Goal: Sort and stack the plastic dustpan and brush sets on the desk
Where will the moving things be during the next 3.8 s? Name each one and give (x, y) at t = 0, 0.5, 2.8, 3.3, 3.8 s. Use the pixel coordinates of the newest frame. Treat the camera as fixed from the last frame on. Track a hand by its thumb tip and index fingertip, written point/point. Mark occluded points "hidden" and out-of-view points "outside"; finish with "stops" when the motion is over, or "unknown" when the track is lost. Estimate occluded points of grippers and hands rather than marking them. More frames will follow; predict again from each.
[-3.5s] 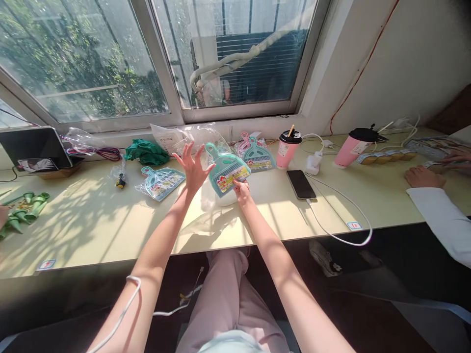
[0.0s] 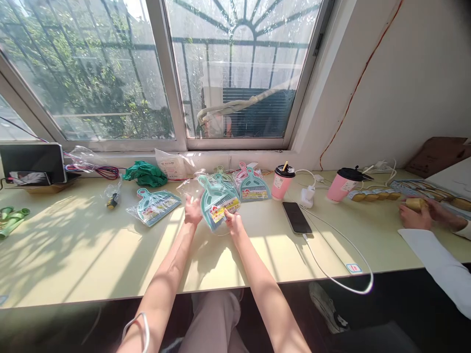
mint green dustpan and brush set in clear wrap: (219, 203) (214, 206) (247, 204) (248, 202) (252, 202)
left hand: (192, 189)/(208, 187) (198, 193)/(218, 195) (250, 203)/(262, 195) (248, 201)/(251, 200) (258, 200)/(263, 197)
right hand: (222, 208)/(226, 208) (219, 211)/(221, 208) (255, 207)/(249, 210) (257, 205)/(251, 212) (258, 207)/(254, 211)

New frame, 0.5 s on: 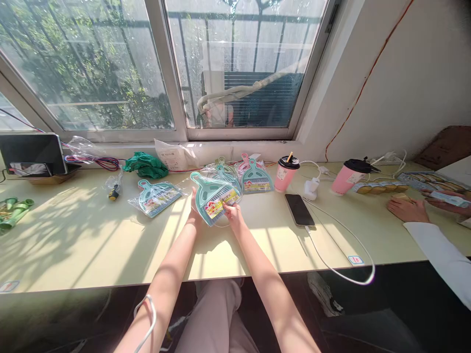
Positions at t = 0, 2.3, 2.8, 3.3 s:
mint green dustpan and brush set in clear wrap: (216, 197) (249, 195) (251, 193) (255, 193)
left hand: (199, 184)/(219, 186) (253, 194)/(265, 186) (250, 192)/(253, 191) (261, 191)/(266, 188)
right hand: (221, 202)/(223, 199) (258, 198)/(251, 201) (260, 196)/(253, 203) (260, 198)/(256, 202)

